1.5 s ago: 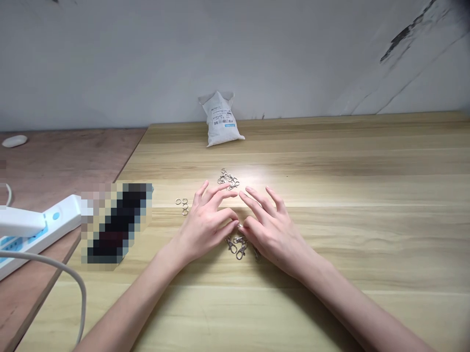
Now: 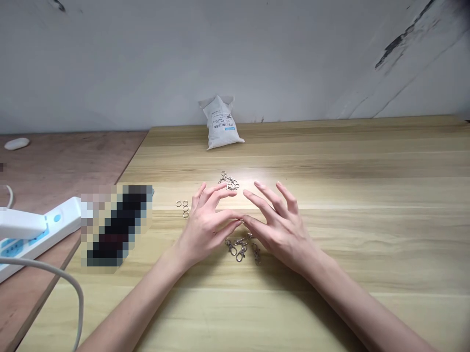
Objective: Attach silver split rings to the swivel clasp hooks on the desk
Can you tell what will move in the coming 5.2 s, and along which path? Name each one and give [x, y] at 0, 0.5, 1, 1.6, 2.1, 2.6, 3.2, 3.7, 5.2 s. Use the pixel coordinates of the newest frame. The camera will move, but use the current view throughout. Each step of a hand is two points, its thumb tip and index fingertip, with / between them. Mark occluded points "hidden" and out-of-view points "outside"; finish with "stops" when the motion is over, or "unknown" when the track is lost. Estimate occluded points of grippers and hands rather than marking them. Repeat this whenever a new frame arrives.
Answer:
left hand: [237, 219]/[243, 218] [239, 217]/[242, 219] [237, 220]/[239, 221] [239, 217]/[241, 219] [238, 222]/[241, 226] [239, 218]/[241, 220] [238, 222]/[241, 225] [241, 219]/[241, 223] [237, 223]/[242, 228]
right hand: [250, 220]/[243, 218] [247, 221]/[242, 216] [251, 220]/[242, 216] [248, 223]/[242, 223] [251, 221]/[243, 220] [250, 221]/[245, 220] [249, 225]/[246, 226] [249, 230]/[243, 230] [251, 228]/[249, 231]

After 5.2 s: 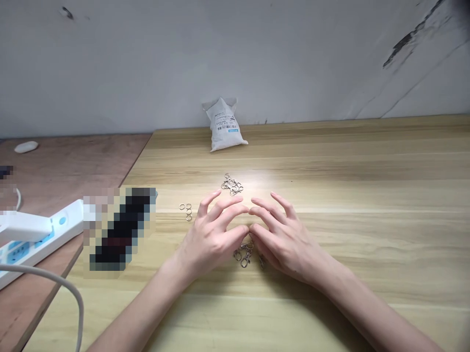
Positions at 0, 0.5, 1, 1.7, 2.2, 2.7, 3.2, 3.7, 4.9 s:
silver swivel clasp hook: [249, 229] [222, 200] [225, 203] stops
silver swivel clasp hook: hidden [254, 242] [253, 229] [251, 221] [250, 219] [246, 224] stops
silver split ring: [203, 210] [203, 210] [202, 211] [213, 210] [223, 210] [241, 220] stops
left hand: [242, 227]/[248, 233] [222, 201]/[223, 204] [197, 209]/[198, 202] [210, 206]/[210, 212] [221, 211]/[223, 214] [237, 221]/[243, 220] [235, 223]/[240, 224] stops
right hand: [257, 232]/[255, 235] [259, 237]/[254, 234] [261, 227]/[258, 232] [260, 219]/[254, 224] [259, 219]/[252, 220] [255, 224]/[254, 227] [256, 222]/[256, 226] [255, 225]/[252, 230] [259, 225]/[252, 227]

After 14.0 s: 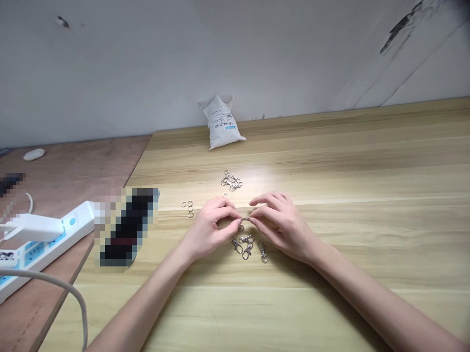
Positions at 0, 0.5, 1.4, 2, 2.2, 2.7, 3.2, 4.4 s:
silver swivel clasp hook: [247, 219] [247, 215] [250, 207] [251, 207] [251, 206] [256, 198] [248, 213] [247, 214]
silver split ring: [241, 229] [241, 229] [241, 229] [240, 228] [232, 223] [234, 215] [242, 214] [240, 212]
left hand: [240, 220]/[242, 225] [218, 201]/[222, 200] [233, 216]/[235, 211] [242, 222]/[240, 222] [237, 228]/[237, 222] [232, 215]/[233, 218] [239, 218]/[241, 217] [236, 214]/[239, 213]
right hand: [256, 218]/[252, 221] [257, 217]/[255, 220] [258, 209]/[256, 212] [258, 208]/[256, 211] [259, 208]/[257, 211] [264, 202]/[263, 206] [257, 216]/[255, 218] [258, 216]/[254, 219]

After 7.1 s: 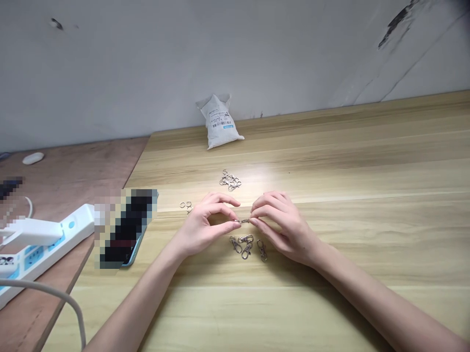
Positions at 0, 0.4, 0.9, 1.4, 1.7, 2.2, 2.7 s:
silver swivel clasp hook: [246, 221] [244, 221] [247, 218] [245, 219] [249, 210] [252, 207] [252, 207]
silver split ring: [240, 222] [238, 220] [240, 218] [239, 217] [244, 210] [246, 206] [246, 206]
silver split ring: [189, 215] [189, 215] [189, 215] [189, 215] [195, 213] [203, 210] [214, 213]
left hand: [240, 224]/[238, 225] [232, 216]/[236, 221] [240, 221]/[245, 216] [237, 218]/[240, 224] [208, 199]/[207, 195] [206, 209]/[196, 212] [214, 217]/[213, 211]
right hand: [256, 220]/[254, 224] [254, 221]/[252, 227] [257, 216]/[254, 222] [254, 220]/[250, 225] [256, 210]/[254, 211] [277, 217]/[283, 211] [258, 244]/[261, 240]

